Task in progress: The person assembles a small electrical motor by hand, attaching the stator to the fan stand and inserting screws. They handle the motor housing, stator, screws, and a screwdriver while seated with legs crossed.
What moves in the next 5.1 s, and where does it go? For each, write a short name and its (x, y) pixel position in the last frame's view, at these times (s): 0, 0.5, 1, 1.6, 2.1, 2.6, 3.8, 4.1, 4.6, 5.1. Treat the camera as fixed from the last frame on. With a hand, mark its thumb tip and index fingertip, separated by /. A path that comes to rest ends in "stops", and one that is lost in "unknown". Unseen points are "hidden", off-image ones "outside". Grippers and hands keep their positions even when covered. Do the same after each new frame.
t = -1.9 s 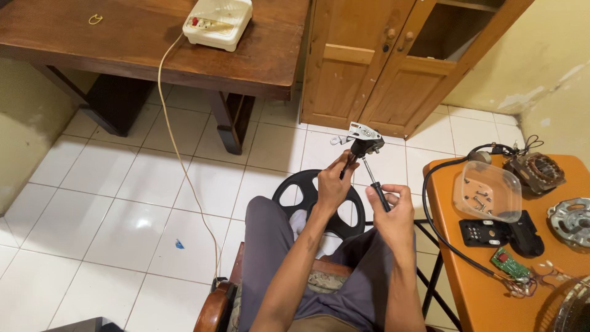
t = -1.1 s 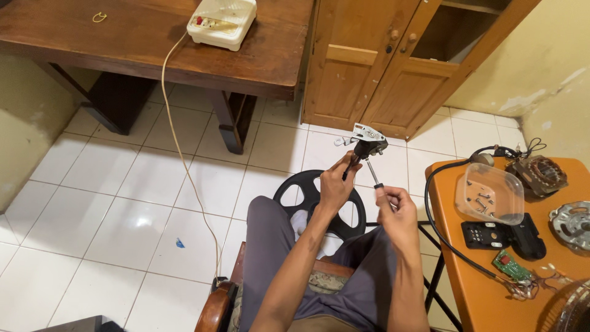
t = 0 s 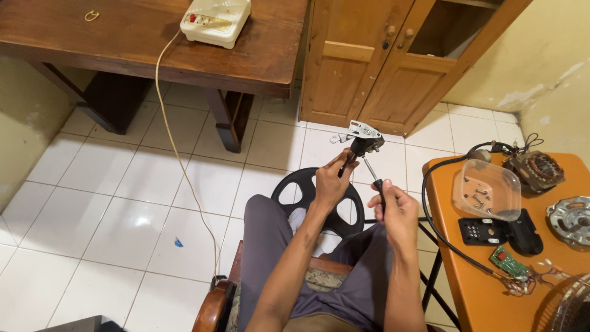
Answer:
right hand: (384, 182)/(372, 187) (382, 183)/(373, 192) (377, 183)/(367, 190) (369, 188)/(377, 186) (368, 189)/(380, 186) (368, 188)/(379, 183) (377, 188)/(376, 190) (372, 189)/(379, 188) stops

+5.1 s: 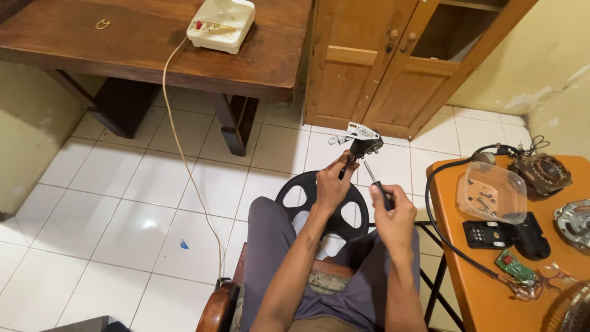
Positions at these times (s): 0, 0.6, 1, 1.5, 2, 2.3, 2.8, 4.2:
left hand: (355, 165)/(350, 155) (357, 162)/(347, 150) (360, 160)/(358, 159) (355, 172)/(344, 165) (349, 167)/(346, 165) (372, 113)/(370, 113) (367, 116)/(370, 118) (359, 119)/(354, 126)
right hand: (374, 188)/(377, 190) (368, 191)/(381, 186) (370, 190)/(380, 185) (371, 187)/(384, 183) (371, 184)/(382, 180) (372, 183)/(379, 178) (377, 184)/(387, 183) (382, 185)/(380, 188)

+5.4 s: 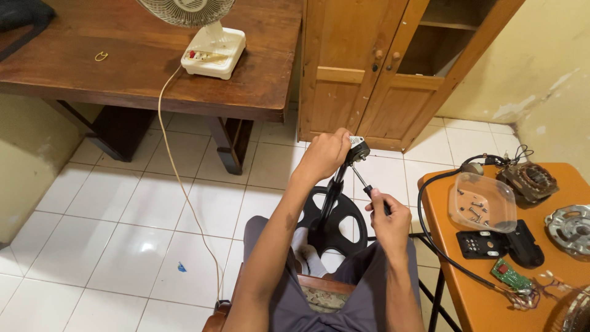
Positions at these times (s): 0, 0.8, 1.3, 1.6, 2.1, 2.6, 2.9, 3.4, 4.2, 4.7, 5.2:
black-handled screwdriver: (369, 190) (364, 192) (362, 192) (359, 195) (364, 190) (368, 190) (367, 191) (367, 191) (520, 245) (537, 288) (538, 302)
left hand: (348, 134)/(346, 139) (348, 135)/(347, 140) (346, 134)/(345, 138) (347, 133)/(345, 140) (346, 134)/(346, 139) (346, 135)/(347, 139) (346, 134)/(346, 139) (346, 135)/(346, 139) (447, 210)/(453, 202) (467, 255)/(469, 247) (457, 258)/(461, 254)
right hand: (373, 194)/(370, 201) (363, 191)/(370, 191) (363, 195)/(368, 194) (359, 196)/(367, 195) (364, 200)/(378, 196) (365, 196)/(374, 192) (358, 201)/(373, 193) (365, 192)/(366, 194) (497, 244)/(499, 233) (500, 303)/(510, 294) (498, 316)/(505, 303)

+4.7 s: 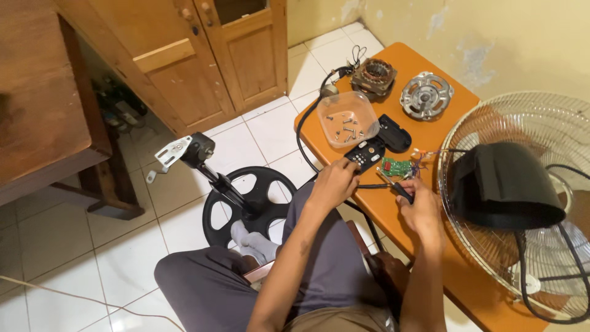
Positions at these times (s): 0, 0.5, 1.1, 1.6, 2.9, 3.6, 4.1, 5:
black-handled screwdriver: (396, 187) (399, 200) (390, 201) (399, 204) stops
clear plastic container of screws: (348, 119) (348, 119) (348, 119) (348, 119) (338, 124) stops
left hand: (356, 177)/(355, 169) (349, 186)/(351, 179) (334, 183)/(339, 174) (338, 180)/(331, 179) (325, 141)/(322, 141) (324, 156)/(317, 137) (321, 173)/(319, 162) (328, 186)/(327, 178)
right hand: (400, 198)/(404, 185) (403, 209)/(402, 196) (386, 198)/(392, 193) (383, 188)/(386, 185) (376, 159)/(382, 158) (353, 162)/(355, 157) (363, 168)/(364, 163) (401, 184)/(401, 178)

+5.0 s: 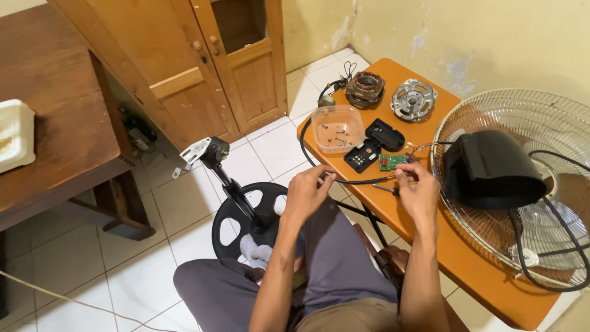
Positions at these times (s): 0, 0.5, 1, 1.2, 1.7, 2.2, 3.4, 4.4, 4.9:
black-handled screwdriver: (392, 190) (396, 191) (406, 199) (403, 200) (422, 199) stops
motor stator with copper windings: (365, 89) (365, 89) (365, 89) (365, 89) (365, 89) (365, 89) (370, 85) (372, 53) (369, 71)
left hand: (333, 175)/(332, 169) (357, 188)/(357, 177) (363, 193)/(367, 187) (365, 191)/(367, 186) (361, 164)/(361, 159) (355, 96)/(354, 93) (352, 83)/(353, 82) (350, 63)/(347, 48) (348, 82)/(339, 66)
right hand: (400, 173)/(400, 169) (391, 193)/(396, 180) (406, 204)/(403, 194) (404, 199)/(403, 193) (398, 177)/(400, 172) (384, 121)/(386, 116) (375, 92)/(379, 93) (383, 77)/(389, 68) (379, 95)/(383, 89)

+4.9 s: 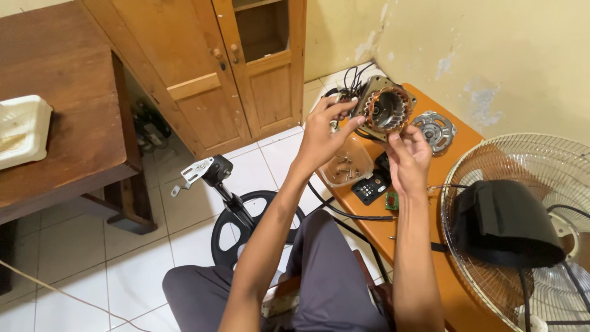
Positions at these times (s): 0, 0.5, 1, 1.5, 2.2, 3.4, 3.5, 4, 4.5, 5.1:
motor stator with copper windings: (385, 109) (348, 147) (300, 174) (300, 176) (288, 187) (295, 172) (303, 170) (304, 179) (307, 179) (292, 193)
left hand: (362, 121)/(354, 101) (319, 168)/(297, 147) (279, 197)/(263, 177) (282, 199)/(265, 178) (275, 212)/(269, 187) (273, 231)/(268, 211) (267, 232)/(268, 215) (272, 225)/(269, 210) (274, 226)/(274, 218) (288, 211)/(271, 173)
right hand: (393, 134)/(398, 128) (364, 172)/(370, 157) (328, 193)/(331, 172) (327, 192)/(329, 171) (308, 218)/(324, 169) (330, 166)/(313, 158) (336, 163)/(319, 154) (341, 164)/(325, 162) (341, 162)/(327, 158) (324, 177)/(311, 173)

